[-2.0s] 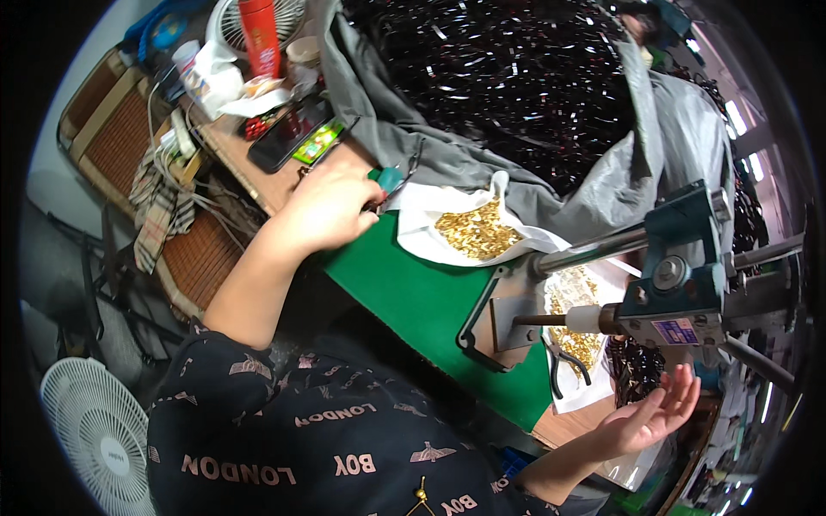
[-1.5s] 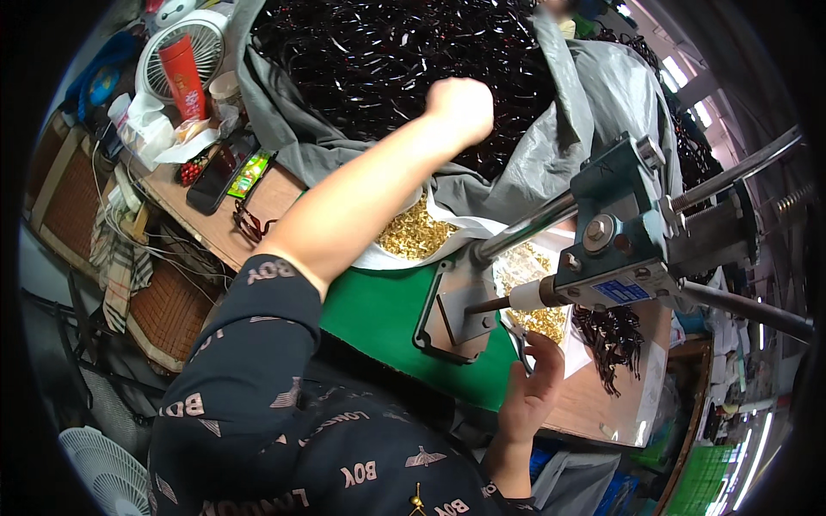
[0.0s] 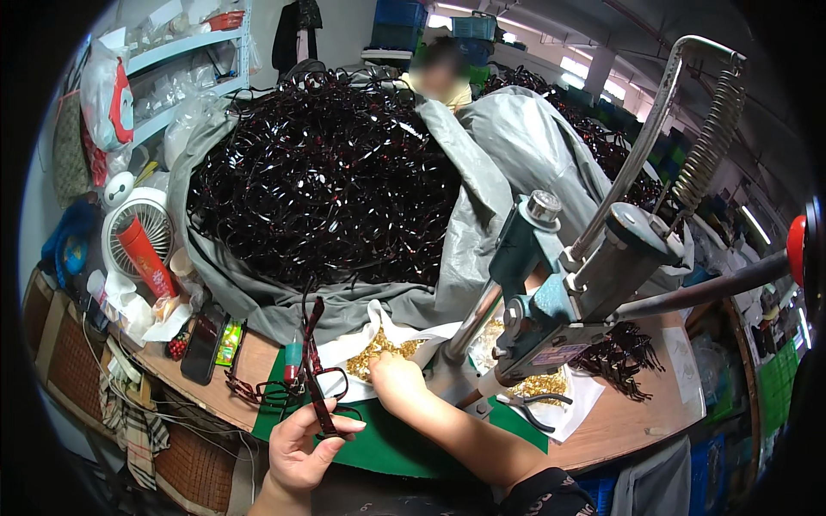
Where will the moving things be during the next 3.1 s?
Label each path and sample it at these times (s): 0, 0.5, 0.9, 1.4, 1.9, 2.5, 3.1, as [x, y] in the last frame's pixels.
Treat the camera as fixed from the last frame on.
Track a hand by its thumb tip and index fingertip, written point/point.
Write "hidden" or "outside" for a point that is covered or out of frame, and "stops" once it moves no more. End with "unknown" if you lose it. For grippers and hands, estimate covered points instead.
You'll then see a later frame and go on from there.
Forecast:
dark red eyeglass frame: [325, 397] [351, 396] [345, 397] [387, 414] [402, 421] [409, 429] [406, 431]
small gold metal ornament: hidden hidden [377, 375] [396, 405] [421, 441] [431, 435] [436, 439]
left hand: [342, 443]/[330, 401] [371, 432]/[364, 395] [366, 421]/[351, 386] [411, 440]/[410, 400] [420, 447]/[418, 411] [423, 442]/[423, 402] [434, 453]/[430, 406]
right hand: [380, 374]/[380, 371] [382, 366]/[385, 360] [383, 377]/[385, 369] [413, 436]/[420, 424] [422, 441]/[435, 425] [433, 444]/[438, 428] [436, 437]/[440, 426]

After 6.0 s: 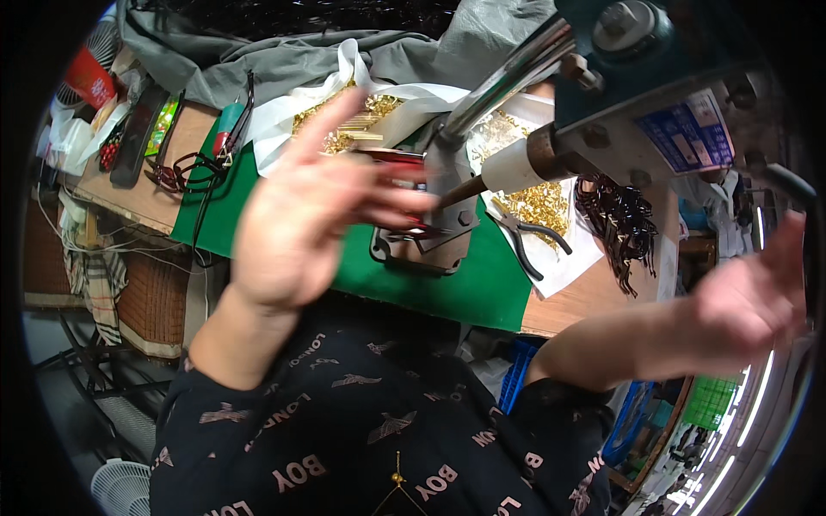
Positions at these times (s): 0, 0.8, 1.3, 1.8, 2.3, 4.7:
dark red eyeglass frame: [398, 191] [324, 228] [358, 238] [381, 234] [383, 247] [349, 184]
small gold metal ornament: hidden hidden [519, 206] [446, 255] [424, 281] hidden
left hand: [349, 160]/[361, 95] [355, 269]/[367, 218] [379, 281]/[392, 201] [416, 266]/[422, 194] [407, 299]/[437, 212] [430, 228]/[383, 149]

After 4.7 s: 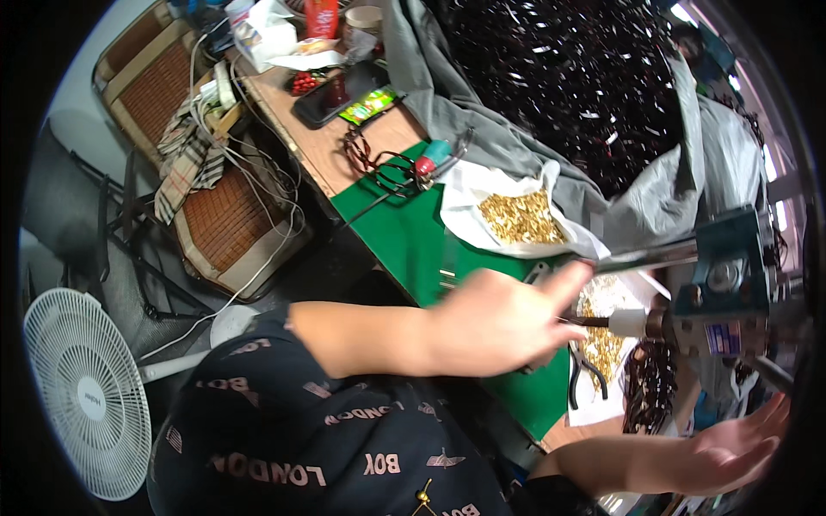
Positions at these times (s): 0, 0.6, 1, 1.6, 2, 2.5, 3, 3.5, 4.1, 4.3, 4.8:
dark red eyeglass frame: [539, 277] [439, 171] [424, 171] [400, 172] stops
dark red eyeglass frame: hidden hidden hidden [379, 181] [445, 187] [465, 245] [470, 274] [500, 294] [516, 313] [529, 308] [545, 338]
small gold metal ornament: hidden hidden hidden hidden hidden hidden hidden [524, 323] [529, 337] [539, 336] [552, 375]
left hand: [569, 333]/[565, 267] [437, 188]/[439, 174] [621, 115]/[611, 107] [445, 94]/[462, 69] [423, 236]/[467, 185] [486, 302]/[522, 245] [495, 322]/[530, 270] [511, 335]/[540, 281] [529, 350]/[559, 302] [532, 347]/[560, 302] [524, 390]/[583, 322]

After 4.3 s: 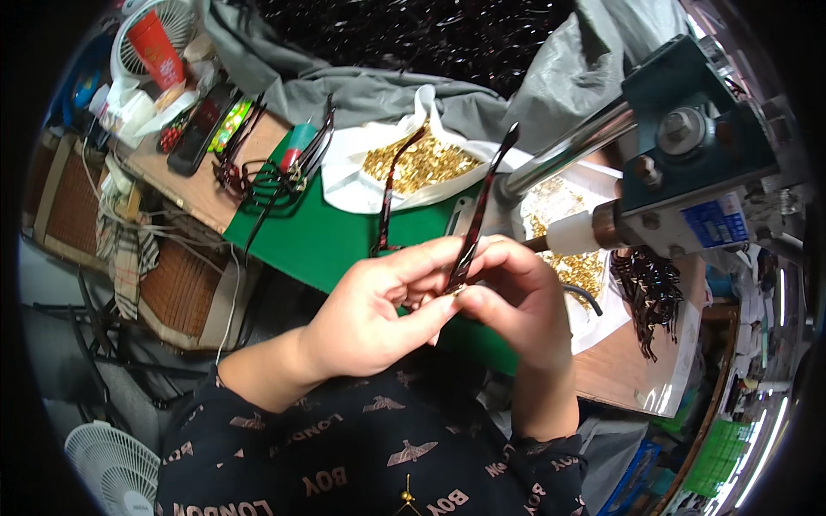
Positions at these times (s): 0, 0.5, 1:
dark red eyeglass frame: [432, 264] [461, 295] [543, 266]
small gold metal ornament: [458, 292] [488, 335] [550, 273]
left hand: [453, 308]/[473, 241] [467, 359]/[502, 257] [540, 322]/[538, 216]
right hand: [460, 292]/[463, 282] [496, 314]/[505, 307] [564, 293]/[561, 273]

